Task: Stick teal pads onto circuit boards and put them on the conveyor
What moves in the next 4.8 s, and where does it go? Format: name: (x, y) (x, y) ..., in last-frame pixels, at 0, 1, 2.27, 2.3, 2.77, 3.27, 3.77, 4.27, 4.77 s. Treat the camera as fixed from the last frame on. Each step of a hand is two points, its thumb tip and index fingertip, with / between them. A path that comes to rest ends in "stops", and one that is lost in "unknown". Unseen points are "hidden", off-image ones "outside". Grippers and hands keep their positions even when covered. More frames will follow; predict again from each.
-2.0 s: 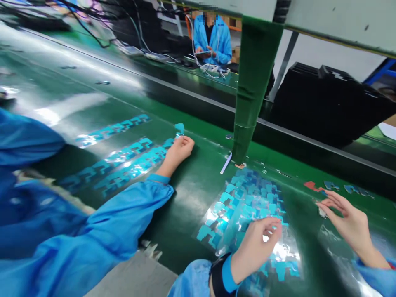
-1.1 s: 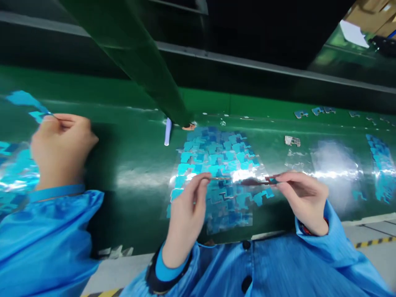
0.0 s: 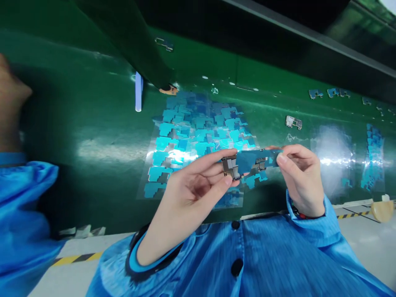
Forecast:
circuit board: (243, 166) (241, 168) (241, 169) (241, 168) (240, 168) (238, 168) (237, 169) (236, 168) (233, 165)
teal pad: (255, 159) (242, 168) (241, 169) (241, 169) (240, 167) (239, 168) (238, 169) (237, 167) (235, 166)
left hand: (236, 176)/(237, 150) (232, 181)/(237, 156) (232, 184)/(238, 155) (232, 184)/(238, 154) (236, 182)/(236, 157) (225, 183)/(229, 155) (230, 185)/(234, 157) (234, 176)/(232, 156) (233, 168)/(228, 160)
right hand: (276, 157)/(276, 158) (267, 165)/(271, 163) (262, 167)/(268, 163) (262, 167)/(268, 163) (260, 166)/(266, 164) (260, 166)/(266, 163) (259, 166)/(266, 164) (258, 166)/(263, 163) (254, 166)/(257, 165)

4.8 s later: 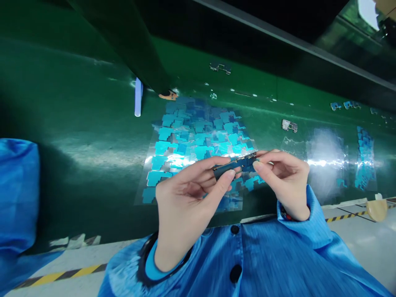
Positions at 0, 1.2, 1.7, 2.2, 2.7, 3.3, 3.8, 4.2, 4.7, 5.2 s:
circuit board: (236, 167) (245, 111) (314, 99) stops
circuit board: (290, 125) (290, 125) (291, 129) (293, 131) (242, 187) (218, 215) (223, 220) (207, 269) (218, 235) (228, 206)
teal pad: (236, 167) (235, 114) hidden hidden hidden hidden hidden hidden hidden hidden
teal pad: hidden hidden hidden hidden hidden (246, 171) (248, 194) (239, 195) (243, 186) (249, 174)
left hand: (234, 170)/(230, 162) (200, 160)/(185, 133) (183, 171)/(180, 154) (209, 169)/(205, 155) (229, 183)/(229, 179) (225, 181)/(229, 189) (235, 178)/(232, 199) (234, 205)/(233, 208) (235, 192)/(213, 207) unknown
right hand: (254, 167)/(258, 166) (248, 103)/(250, 124) (289, 125)/(290, 119) (291, 127)/(291, 126) (243, 188)/(246, 182) (258, 176)/(253, 171) (262, 192)/(249, 189) (248, 200)/(237, 194) (254, 184)/(253, 184) (270, 181)/(268, 180)

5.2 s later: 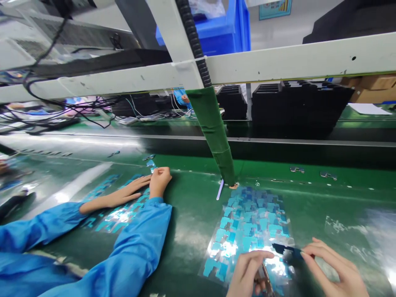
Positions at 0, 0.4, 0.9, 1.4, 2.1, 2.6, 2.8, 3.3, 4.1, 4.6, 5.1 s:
circuit board: (270, 283) (271, 259) (290, 270) (295, 271) (301, 271) (301, 272) (302, 273) (299, 271) (294, 271) (287, 272) (272, 266)
teal pad: (286, 249) (301, 236) (299, 251) (287, 251) (287, 250) (287, 251) (287, 250) (286, 250) (285, 250) (283, 251) (276, 249)
right hand: (307, 259)/(307, 261) (327, 253)/(321, 252) (314, 247)/(317, 244) (303, 250)/(305, 245) (303, 247)/(305, 244) (303, 246)/(306, 244) (303, 247)/(306, 245) (303, 248)/(305, 244) (302, 252)/(303, 245) (298, 251)/(299, 246) (299, 238)/(302, 223)

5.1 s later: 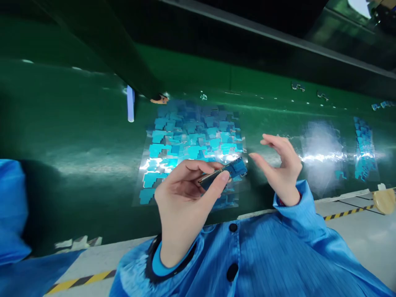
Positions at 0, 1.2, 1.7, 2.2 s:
circuit board: (223, 174) (261, 87) stops
right hand: (253, 157)/(260, 142) (286, 146)/(284, 143) (260, 179)/(263, 181) (261, 194)/(262, 200)

